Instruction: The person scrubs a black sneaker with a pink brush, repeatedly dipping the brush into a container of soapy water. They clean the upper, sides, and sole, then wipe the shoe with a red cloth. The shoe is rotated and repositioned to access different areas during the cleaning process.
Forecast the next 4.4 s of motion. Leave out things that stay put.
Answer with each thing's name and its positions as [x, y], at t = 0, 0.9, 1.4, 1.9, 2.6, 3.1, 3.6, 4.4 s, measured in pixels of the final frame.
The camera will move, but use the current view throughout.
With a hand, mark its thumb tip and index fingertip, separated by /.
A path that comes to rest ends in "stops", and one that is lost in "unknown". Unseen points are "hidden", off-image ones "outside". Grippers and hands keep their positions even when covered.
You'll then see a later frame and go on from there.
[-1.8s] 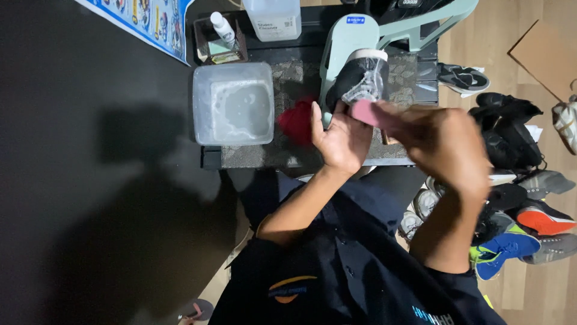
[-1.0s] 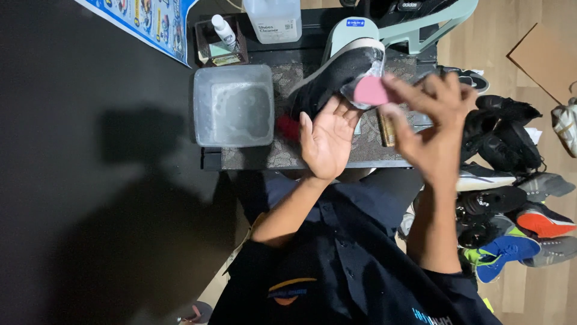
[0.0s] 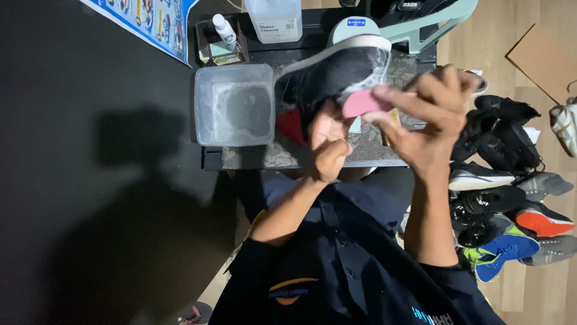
black sneaker with white sole: [332, 74] [321, 72] [322, 72] [327, 76] [321, 108] [321, 107] [325, 93] [316, 80]
pink scrub brush: [371, 102] [360, 96] [366, 87] [368, 104] [395, 97] [397, 86] [362, 104] [363, 104]
left hand: [350, 145]/[354, 104] [338, 146]/[335, 103] [340, 145]/[339, 102] [326, 139]/[332, 95] [359, 141]/[342, 115] [356, 141]/[334, 116] [359, 131]/[342, 100] [348, 116]/[330, 95]
right hand: [371, 120]/[383, 91] [365, 112]/[375, 85] [370, 106]/[386, 78] [371, 118]/[376, 94] [382, 108]/[396, 78] [384, 103]/[401, 70] [353, 117]/[367, 91] [351, 115]/[365, 90]

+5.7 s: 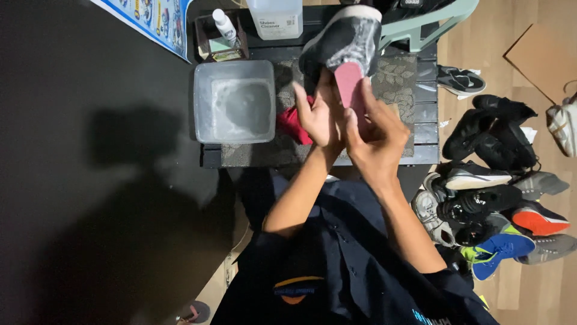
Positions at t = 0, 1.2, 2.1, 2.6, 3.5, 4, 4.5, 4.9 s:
black sneaker with white sole: [341, 43] [341, 32] [354, 30] [344, 32] [354, 35] [348, 35] [353, 32] [348, 36]
pink scrub brush: [352, 90] [364, 80] [354, 80] [364, 83] [358, 77] [374, 82] [350, 92] [364, 91]
left hand: [301, 85]/[334, 61] [315, 44]/[347, 27] [322, 45]/[341, 39] [317, 48]/[346, 32] [323, 51]/[347, 48] [309, 47]/[338, 23] [311, 47]/[339, 52] [310, 55]/[338, 36]
right hand: [350, 109]/[364, 81] [366, 93]/[374, 126] [355, 95]/[370, 131] [366, 96]/[377, 133] [359, 90]/[381, 127] [374, 95]/[393, 133] [352, 102]/[374, 137] [366, 105]/[380, 139]

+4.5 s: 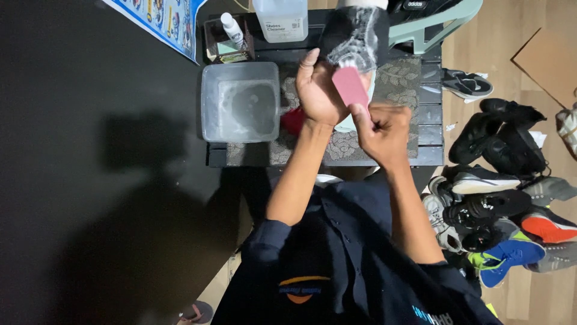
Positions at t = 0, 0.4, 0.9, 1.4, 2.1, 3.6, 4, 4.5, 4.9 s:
black sneaker with white sole: [355, 34] [351, 39] [339, 49] [339, 50] [348, 57] [288, 42] [295, 47] [286, 42] [324, 90]
pink scrub brush: [352, 93] [366, 92] [390, 76] [381, 86] [411, 47] [346, 145] [307, 146] [395, 100] [511, 49]
red cloth: [292, 120] [292, 120] [292, 120] [292, 120] [292, 120] [292, 120] [311, 128] [336, 142] [416, 69]
left hand: [315, 50]/[342, 55] [313, 57]/[341, 38] [315, 61]/[335, 38] [317, 62]/[344, 43] [329, 69]/[348, 44] [251, 60]/[269, 29] [253, 57]/[281, 25] [269, 57]/[290, 30] [338, 120]/[347, 115]
right hand: [354, 103]/[376, 138] [368, 106]/[382, 140] [406, 74]/[414, 57] [392, 88]/[404, 69] [430, 59]/[435, 49] [341, 141]/[350, 151] [311, 150]/[310, 129] [370, 122]/[353, 115] [453, 64]/[419, 64]

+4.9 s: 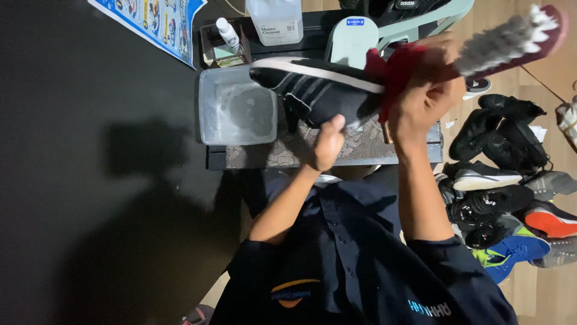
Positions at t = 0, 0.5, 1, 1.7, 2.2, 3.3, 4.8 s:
black sneaker with white sole: [320, 92] [313, 96] [304, 60] [315, 70] [332, 46] [348, 79] [350, 87]
pink scrub brush: [500, 47] [409, 94] [404, 99] [367, 150] [417, 113] [542, 86] [379, 47]
red cloth: [398, 72] [373, 61] [347, 110] [364, 95] [365, 133] [454, 76] [401, 94]
left hand: [335, 122]/[343, 116] [336, 121]/[350, 121] [303, 89]/[325, 105] [337, 97]/[324, 97] [360, 77]/[345, 97] [362, 133]/[352, 119] [331, 113]/[330, 100]
right hand: [444, 63]/[410, 64] [385, 95]/[384, 91] [377, 97]/[360, 102] [362, 98]/[358, 116] [394, 121]/[385, 128] [514, 69]/[485, 78] [375, 63]/[378, 59]

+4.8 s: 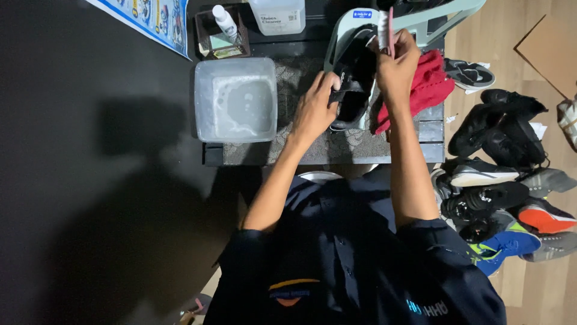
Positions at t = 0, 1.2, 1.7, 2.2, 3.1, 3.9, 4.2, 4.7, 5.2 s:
pink scrub brush: [387, 34] [251, 118] [259, 125] [261, 119] [365, 87] [371, 93] [365, 101] [373, 87] [374, 92]
left hand: [333, 104]/[333, 91] [341, 159]/[336, 160] [341, 161]/[337, 166] [330, 165]/[322, 172] [333, 106]/[319, 107] [325, 111]/[324, 115] stops
right hand: [381, 51]/[385, 47] [267, 129]/[261, 123] [269, 131]/[274, 132] [280, 127]/[275, 124] [382, 108]/[386, 95] [392, 116]/[382, 96] [391, 121]/[376, 106] [396, 113]/[384, 102] [396, 116]/[387, 108]

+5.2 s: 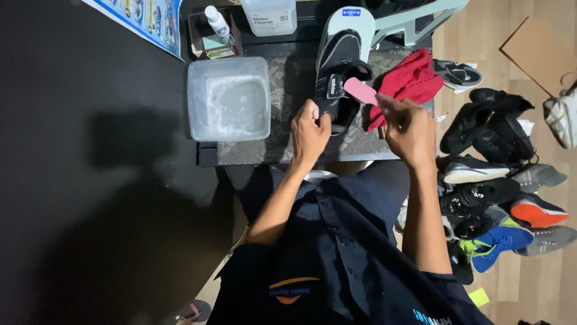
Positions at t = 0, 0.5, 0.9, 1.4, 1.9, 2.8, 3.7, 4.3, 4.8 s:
black sneaker with white sole: [342, 81] [344, 89] [346, 92] [346, 93] [331, 95] [309, 84] [324, 90] [321, 97] [325, 97]
pink scrub brush: [367, 94] [397, 90] [393, 94] [403, 98] [388, 94] [353, 114] [368, 96] [382, 102] [363, 107]
left hand: [322, 114]/[316, 118] [331, 98]/[329, 100] [346, 61]/[359, 61] [340, 57]/[330, 49] [319, 71]/[315, 55] [292, 62]/[291, 44] [302, 70]/[305, 46] [299, 81]/[308, 54] [311, 80]/[319, 57]
right hand: [389, 117]/[381, 109] [381, 116]/[390, 110] [364, 124]/[378, 115] [370, 125]/[381, 117] [361, 121]/[370, 114] [362, 120]/[364, 106] [387, 106]/[388, 91] [394, 112]/[399, 99] [382, 114]/[387, 100]

